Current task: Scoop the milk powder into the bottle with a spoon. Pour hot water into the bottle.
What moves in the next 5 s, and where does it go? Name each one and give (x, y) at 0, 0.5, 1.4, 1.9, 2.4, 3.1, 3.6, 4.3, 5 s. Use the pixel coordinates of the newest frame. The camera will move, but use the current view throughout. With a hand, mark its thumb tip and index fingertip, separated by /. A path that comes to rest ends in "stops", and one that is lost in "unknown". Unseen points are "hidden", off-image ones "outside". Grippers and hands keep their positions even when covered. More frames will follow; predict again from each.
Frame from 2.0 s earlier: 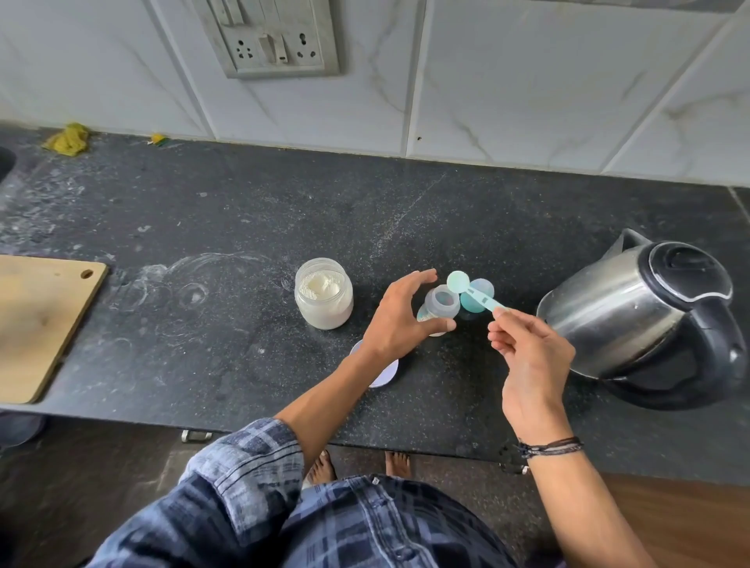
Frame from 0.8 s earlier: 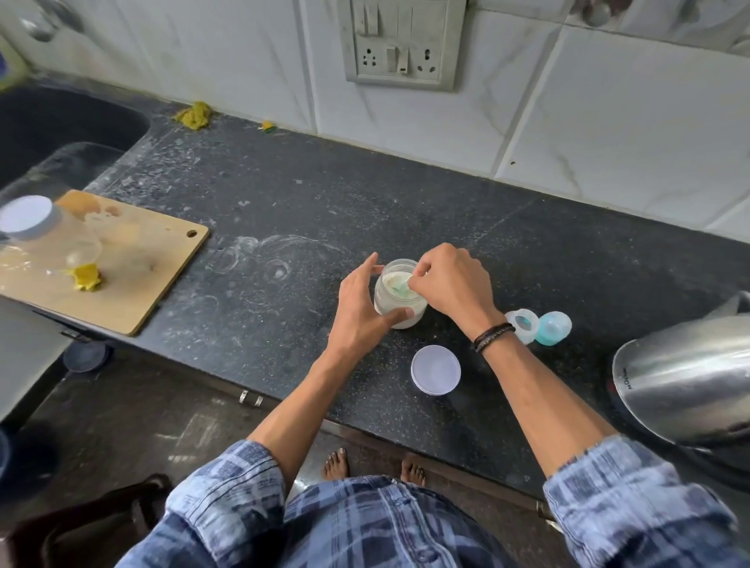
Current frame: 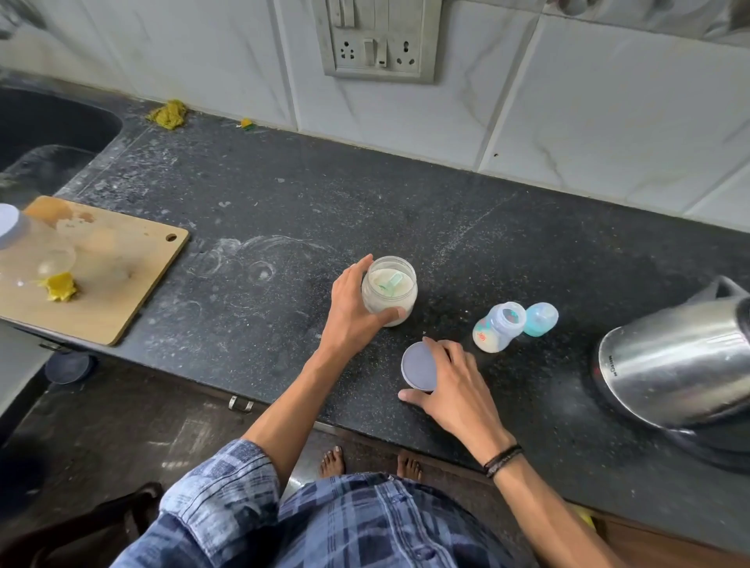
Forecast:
round lavender jar lid: (423, 365) (437, 332) (421, 351) stops
clear baby bottle: (498, 327) (498, 327) (498, 327) (498, 327) (498, 327) (498, 327) (502, 324) (510, 319) (516, 315)
steel electric kettle: (686, 361) (686, 361) (686, 361) (686, 361) (686, 361) (697, 359) (689, 366) (636, 366) (628, 354)
left hand: (398, 312)/(366, 260) (398, 311)/(367, 260) (376, 320)/(359, 259) (482, 351)/(486, 286) (649, 432)/(651, 358) (552, 350)/(524, 286) (526, 343)/(492, 294) (531, 338)/(515, 301) (529, 336)/(515, 296)
right hand: (400, 392)/(428, 335) (420, 354)/(447, 299) (402, 377)/(434, 324) (536, 385)/(546, 368) outside outside outside (730, 375)/outside (714, 359)/(724, 324)

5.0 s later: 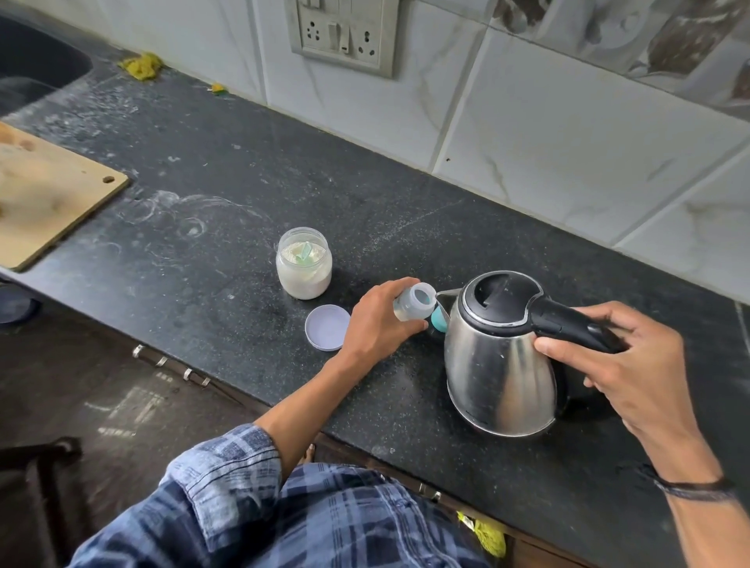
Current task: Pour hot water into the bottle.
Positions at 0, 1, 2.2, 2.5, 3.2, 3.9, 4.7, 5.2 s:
clear baby bottle: (415, 302) (408, 301) (400, 301) stops
steel electric kettle: (504, 351) (496, 344) (495, 343) stops
left hand: (423, 324)/(418, 284) (419, 322)/(412, 283) (412, 321)/(402, 284) stops
right hand: (540, 348)/(559, 319) (523, 330)/(541, 300) (515, 328)/(534, 298) (515, 327)/(531, 297) (512, 325)/(530, 297) (510, 326)/(529, 299) (509, 324)/(529, 290) (513, 320)/(527, 286)

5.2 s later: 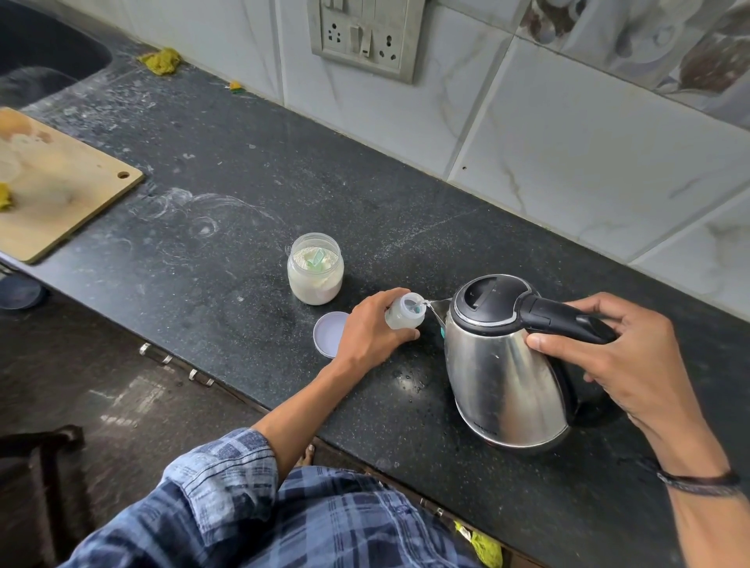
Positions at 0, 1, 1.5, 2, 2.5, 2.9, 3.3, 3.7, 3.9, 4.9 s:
clear baby bottle: (407, 312) (405, 311) (405, 311) (409, 312) (414, 314) (415, 313) (419, 314) (429, 317) (428, 317) (421, 323)
steel electric kettle: (504, 360) (502, 358) (502, 358) (503, 359) (504, 359) (504, 358) (508, 360) (520, 366) (530, 373) (586, 378)
left hand: (418, 333)/(410, 295) (417, 333)/(408, 295) (417, 334)/(409, 296) (422, 334)/(413, 298) (428, 335)/(419, 296) (428, 334)/(420, 294) (433, 336)/(425, 295) (443, 341)/(436, 300) (445, 340)/(434, 297) (435, 346)/(428, 304)
right hand: (533, 345)/(548, 309) (527, 343)/(543, 309) (526, 341)/(545, 309) (530, 341)/(545, 309) (534, 344)/(550, 311) (529, 343)/(549, 310) (542, 345)/(557, 314) (563, 360)/(585, 336) (594, 378)/(615, 361) (638, 401)/(675, 419)

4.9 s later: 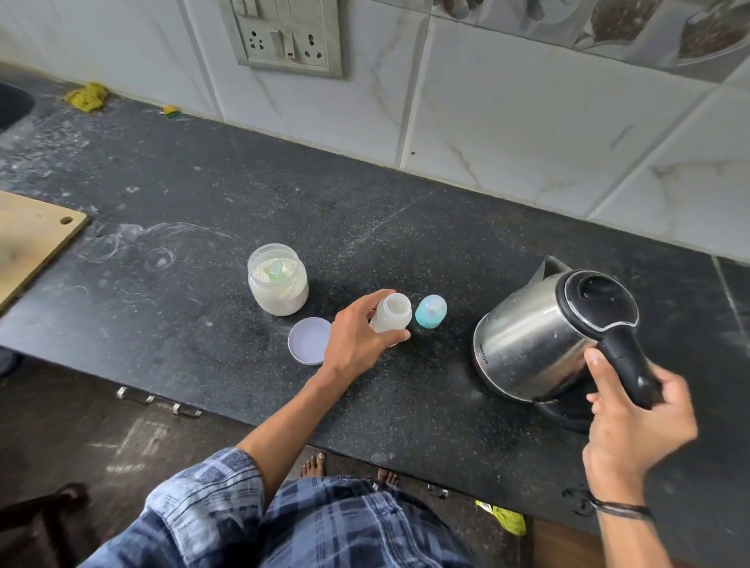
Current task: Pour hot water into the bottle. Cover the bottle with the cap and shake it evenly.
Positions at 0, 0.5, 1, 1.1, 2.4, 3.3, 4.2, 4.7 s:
teal bottle cap with clear dome: (430, 310) (430, 310) (430, 310) (430, 310) (434, 297) (395, 299) stops
steel electric kettle: (553, 336) (553, 337) (560, 341) (563, 343) stops
right hand: (600, 349)/(636, 359) (593, 354)/(635, 351) (602, 360)/(644, 376) (603, 363)/(649, 381) (426, 306)/(436, 274) (385, 313)/(395, 278) (379, 315)/(394, 271) (383, 319)/(397, 265)

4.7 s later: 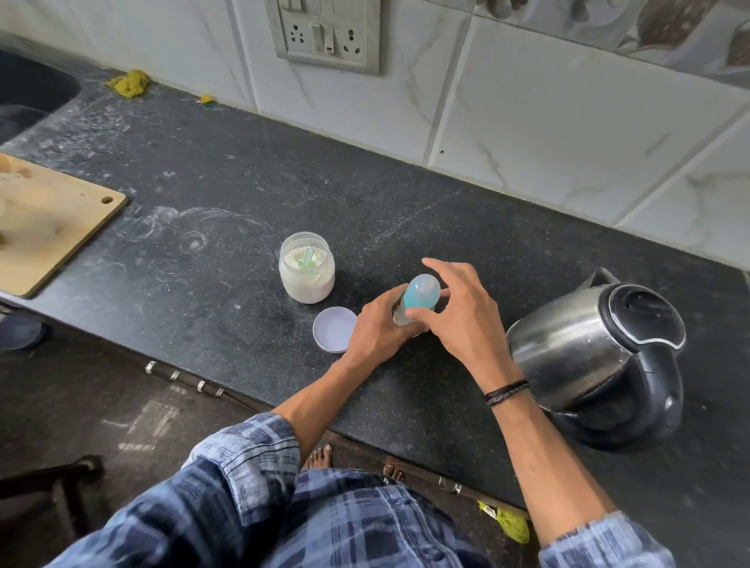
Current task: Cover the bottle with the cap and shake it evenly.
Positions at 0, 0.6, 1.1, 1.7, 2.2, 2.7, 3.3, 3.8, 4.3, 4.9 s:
left hand: (429, 322)/(419, 287) (429, 322)/(419, 287) (428, 321)/(417, 287) (428, 320)/(418, 288) (425, 321)/(422, 292) (426, 319)/(422, 289) (423, 320)/(422, 293) (424, 320)/(423, 298) (417, 314)/(419, 299) (415, 314)/(418, 301)
right hand: (409, 312)/(426, 259) (410, 313)/(432, 265) (416, 315)/(424, 263) (409, 315)/(426, 266) (410, 316)/(418, 267) (411, 315)/(419, 267) (408, 318)/(414, 271) stops

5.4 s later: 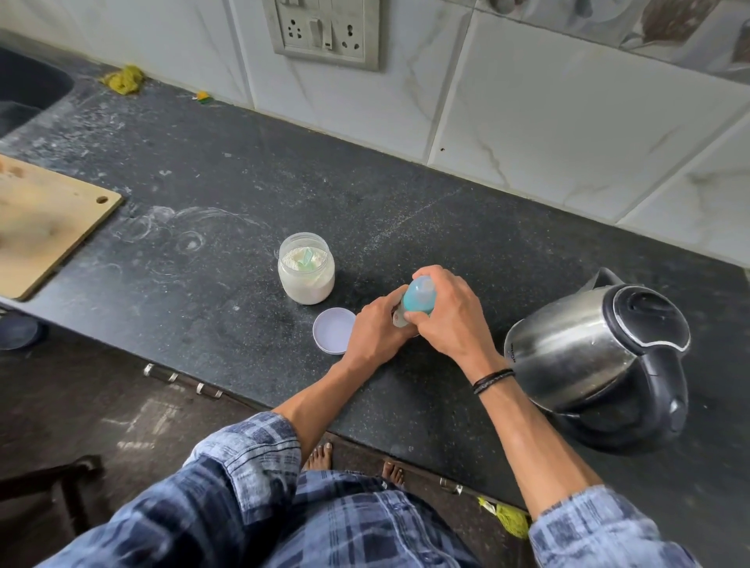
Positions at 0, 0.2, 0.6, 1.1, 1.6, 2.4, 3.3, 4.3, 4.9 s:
clear baby bottle: (402, 315) (402, 317) (403, 315) (410, 317) (441, 287) (457, 264) (461, 280) (462, 274) (468, 273)
teal bottle cap with clear dome: (420, 296) (418, 296) (420, 295) (421, 297) (484, 256) (514, 230) (519, 251) (505, 232) (524, 242)
left hand: (423, 319)/(420, 301) (419, 316)/(418, 302) (422, 319)/(421, 299) (411, 333)/(410, 303) (383, 334)/(398, 307) (397, 332)/(392, 320) stops
right hand: (408, 317)/(419, 279) (405, 316)/(423, 281) (400, 318)/(420, 271) (398, 328)/(425, 270) (432, 283)/(496, 232) (458, 253)/(548, 207) (458, 270)/(552, 225) (463, 256)/(551, 208) (468, 259)/(566, 218)

